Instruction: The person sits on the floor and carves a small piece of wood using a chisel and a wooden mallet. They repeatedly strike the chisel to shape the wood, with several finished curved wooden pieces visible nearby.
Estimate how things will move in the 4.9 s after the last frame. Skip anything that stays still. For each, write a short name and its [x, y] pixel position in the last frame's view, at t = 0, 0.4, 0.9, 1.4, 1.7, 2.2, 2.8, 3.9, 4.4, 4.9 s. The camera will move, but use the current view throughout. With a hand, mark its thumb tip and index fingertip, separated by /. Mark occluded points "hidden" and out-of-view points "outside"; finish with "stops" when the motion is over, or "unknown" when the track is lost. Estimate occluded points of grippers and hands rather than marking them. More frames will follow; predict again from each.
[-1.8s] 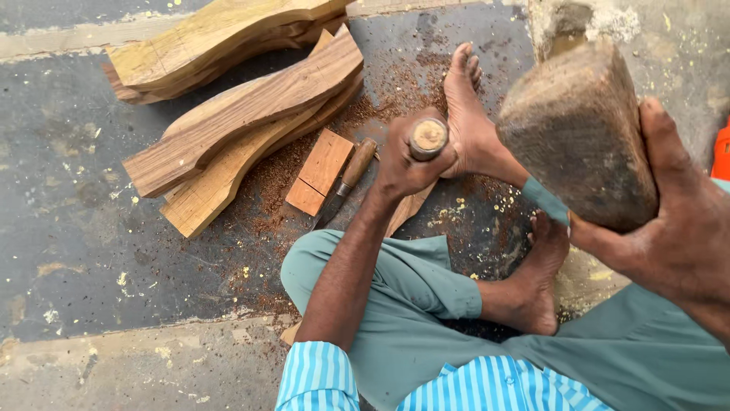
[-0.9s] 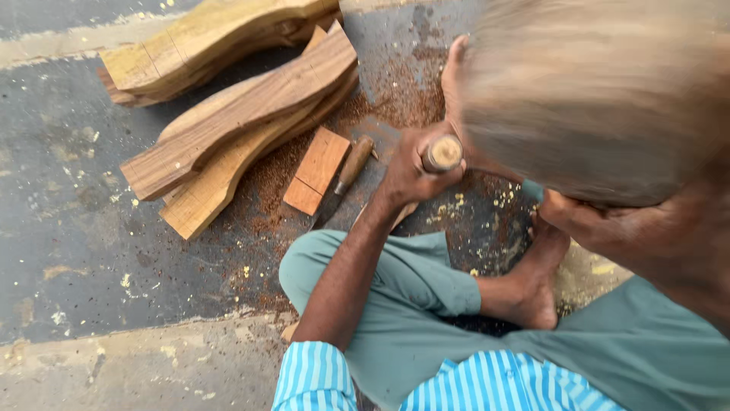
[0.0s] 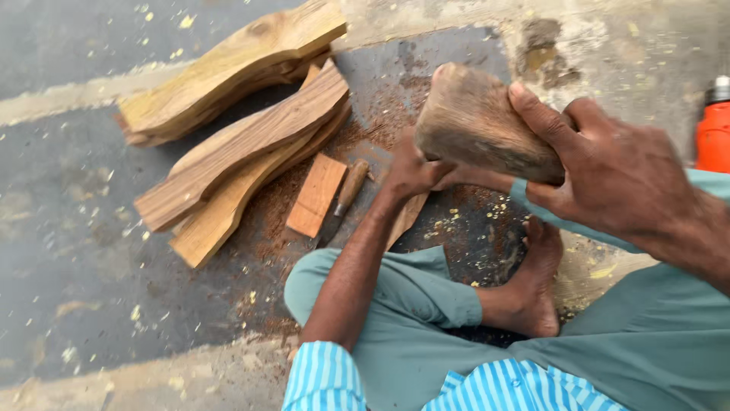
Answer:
wooden mallet: [496, 131] [531, 133] [490, 138] [510, 262] [495, 262] [485, 256] [481, 259] [521, 235] [647, 161] [615, 75]
wide chisel with blue label: [413, 168] [408, 165] [418, 164] [309, 179] [285, 209] [320, 148] stops
narrow chisel with wooden handle: [343, 202] [343, 202] [343, 202] [343, 202] [343, 202] [351, 174] [362, 129] [400, 105] [458, 89] [456, 86]
left hand: [451, 155]/[454, 134] [438, 168]/[427, 161] [444, 170]/[451, 150] [364, 149]/[337, 143] [322, 165]/[304, 160] [372, 122]/[360, 96] [383, 142]/[371, 133] [429, 107]/[416, 89] [484, 101]/[468, 83] [475, 97]/[460, 78]
right hand: [535, 176]/[538, 74] [545, 203]/[563, 92] [532, 194]/[540, 107] [505, 277]/[507, 239] [496, 279]/[496, 256] [489, 279]/[488, 250] [486, 284]/[484, 246] [527, 276]/[520, 242] [600, 176]/[598, 134] [558, 79]/[569, 30]

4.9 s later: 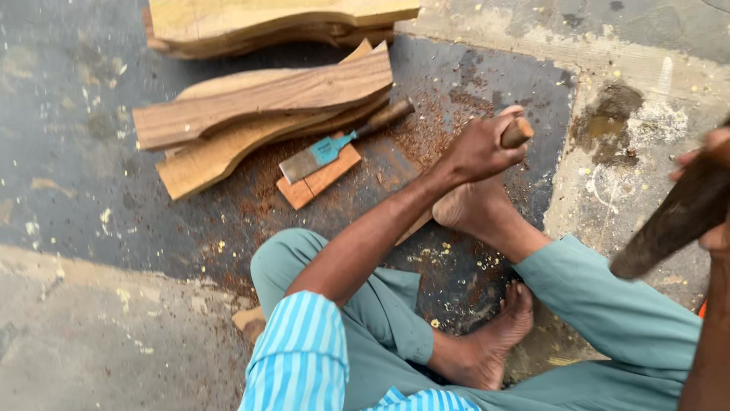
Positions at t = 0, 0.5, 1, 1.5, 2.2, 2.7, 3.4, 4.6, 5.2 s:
wooden mallet: [682, 211] [653, 134] [558, 212] [639, 215] [639, 125] [595, 151] [560, 196] [551, 233] [487, 182]
narrow chisel with wooden handle: [511, 136] [489, 151] [434, 151] [498, 171] [494, 144] [494, 145] [448, 164] [387, 177] [379, 208]
left hand: [524, 153]/[519, 127] [505, 164]/[514, 119] [468, 174]/[450, 168] [512, 181]/[510, 163] [497, 167]/[504, 141] [498, 163]/[515, 111] [463, 189]/[451, 174] [422, 183]/[411, 179] [441, 196]/[432, 180]
right hand: [620, 187]/[657, 140] [584, 183]/[619, 162] [531, 240]/[553, 206] [595, 235]/[627, 202] [578, 177]/[592, 150] [559, 174]/[603, 113] [534, 225]/[559, 177] [520, 284]/[555, 214] [509, 217]/[550, 145]

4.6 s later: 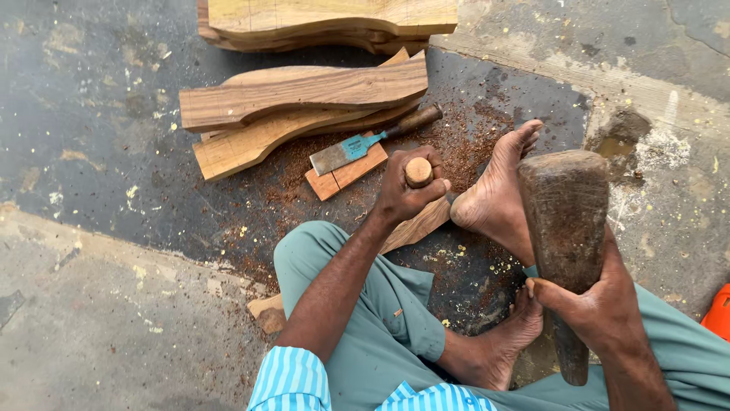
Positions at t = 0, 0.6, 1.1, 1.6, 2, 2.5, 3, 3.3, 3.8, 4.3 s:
wooden mallet: [567, 240] [512, 187] [535, 206] [557, 270] [581, 225] [331, 392] [317, 377] [314, 375] [381, 334] [392, 360]
narrow chisel with wooden handle: [417, 175] [405, 204] [395, 226] [390, 170] [383, 221] [398, 238] [392, 238] [391, 237] [397, 226] [383, 224]
left hand: [448, 184]/[438, 180] [460, 201]/[452, 187] [432, 231]/[424, 222] [389, 173]/[374, 161] [388, 233]/[376, 224] [409, 254]/[400, 246] [400, 251]/[391, 242] [400, 245]/[388, 239] [412, 237]/[401, 228] [397, 234]/[383, 221]
right hand: [535, 286]/[570, 222] [529, 220]/[574, 155] [518, 242]/[563, 189] [534, 308]/[567, 253] [550, 284]/[578, 224] [417, 209]/[415, 138] [362, 389]/[302, 363] [362, 385]/[302, 366] [432, 381]/[386, 357] [445, 156]/[513, 122]

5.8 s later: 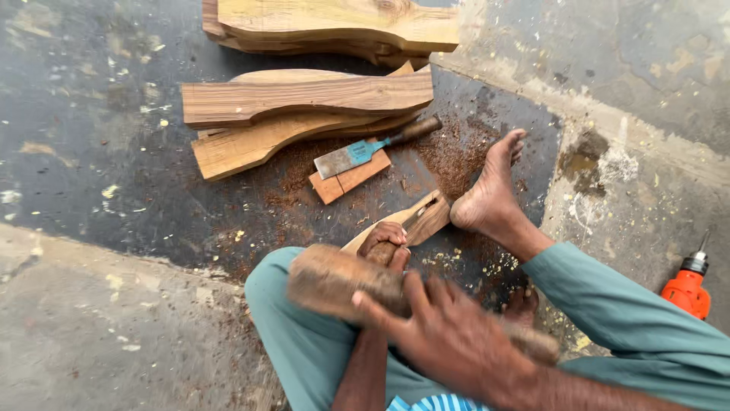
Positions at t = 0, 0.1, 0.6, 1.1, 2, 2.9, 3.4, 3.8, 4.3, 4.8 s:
wooden mallet: [382, 295] [363, 317] [404, 292] [372, 364] [361, 242] [410, 273] [517, 291] [607, 305] [586, 283] [572, 241]
narrow chisel with wooden handle: [395, 237] [393, 242] [396, 239] [404, 246] hidden [404, 225] [435, 191] [443, 170] [422, 194] [419, 202]
left hand: [406, 248]/[396, 243] [408, 249]/[399, 242] [409, 250]/[400, 243] [419, 253]/[410, 247] [375, 173]/[368, 164] [420, 234]/[408, 225] [464, 194]/[452, 186] [468, 173]/[454, 168] [444, 190]/[435, 191] [443, 199]/[432, 198]
right hand: [438, 174]/[510, 141] [438, 172]/[509, 140] [444, 165]/[514, 134] [457, 195]/[517, 140] [406, 247]/[386, 209] [458, 330]/[433, 281] unknown

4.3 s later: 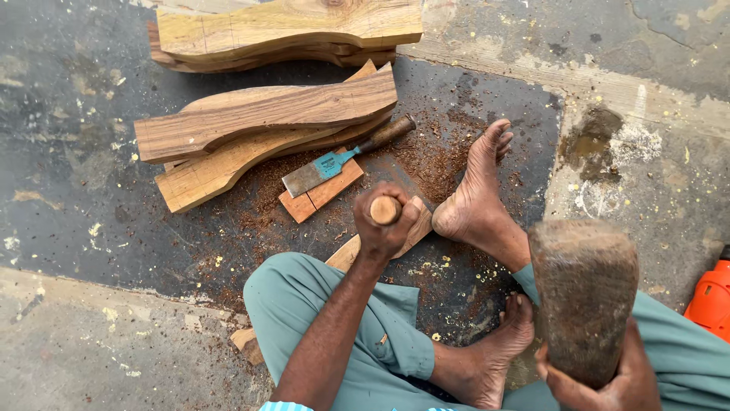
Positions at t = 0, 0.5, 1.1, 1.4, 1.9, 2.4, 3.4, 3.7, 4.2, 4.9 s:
wooden mallet: [585, 303] [561, 259] [473, 226] [480, 219] [474, 208] [550, 256] [571, 265] [552, 270] [534, 310] [562, 316]
wide chisel with blue label: [350, 154] [350, 154] [350, 154] [350, 154] [350, 154] [350, 154] [347, 163] [407, 159] [400, 191] [387, 185]
narrow chisel with wooden handle: [387, 211] [384, 218] hidden hidden hidden [488, 138] [351, 196] stops
left hand: [416, 202]/[407, 203] [417, 211]/[406, 210] [431, 219]/[422, 210] [441, 207]/[434, 198] [448, 203]/[442, 191] [498, 157]/[491, 148] [382, 164]/[380, 140] [402, 173]/[394, 159] [439, 203]/[426, 201] [428, 203]/[421, 174]
right hand: [542, 357]/[581, 285] [553, 349]/[608, 242] [477, 267]/[441, 205] [481, 276]/[466, 191] [486, 271]/[514, 188] [527, 276]/[551, 242] [538, 299]/[567, 267] [520, 302]/[561, 255] [500, 352]/[524, 307] [507, 373]/[523, 316]

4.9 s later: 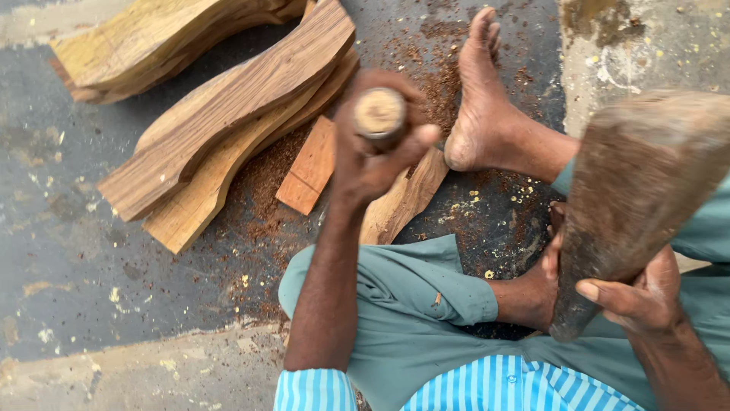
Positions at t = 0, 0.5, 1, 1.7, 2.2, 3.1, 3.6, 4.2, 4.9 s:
wooden mallet: [627, 200] [657, 185] [715, 189] [689, 22] [543, 61] outside outside [592, 86] outside
wide chisel with blue label: [380, 123] [423, 117] [429, 117] [426, 112] [408, 134] [432, 135] [432, 114] [461, 139] [429, 108]
left hand: [435, 128]/[415, 95] [491, 121]/[485, 90] [491, 139]/[480, 119] [476, 141]/[462, 125] [465, 144]/[456, 125] [500, 137]/[494, 114] [497, 128]/[493, 88] [506, 155]/[509, 107] [497, 117]/[494, 90]
right hand: [580, 280]/[580, 214] [626, 259]/[623, 219] [675, 182]/[678, 155] [657, 176]/[666, 110] [598, 139]/[574, 20] outside/[695, 183] [682, 188]/[676, 212] [611, 138]/[635, 90] outside/[711, 183]

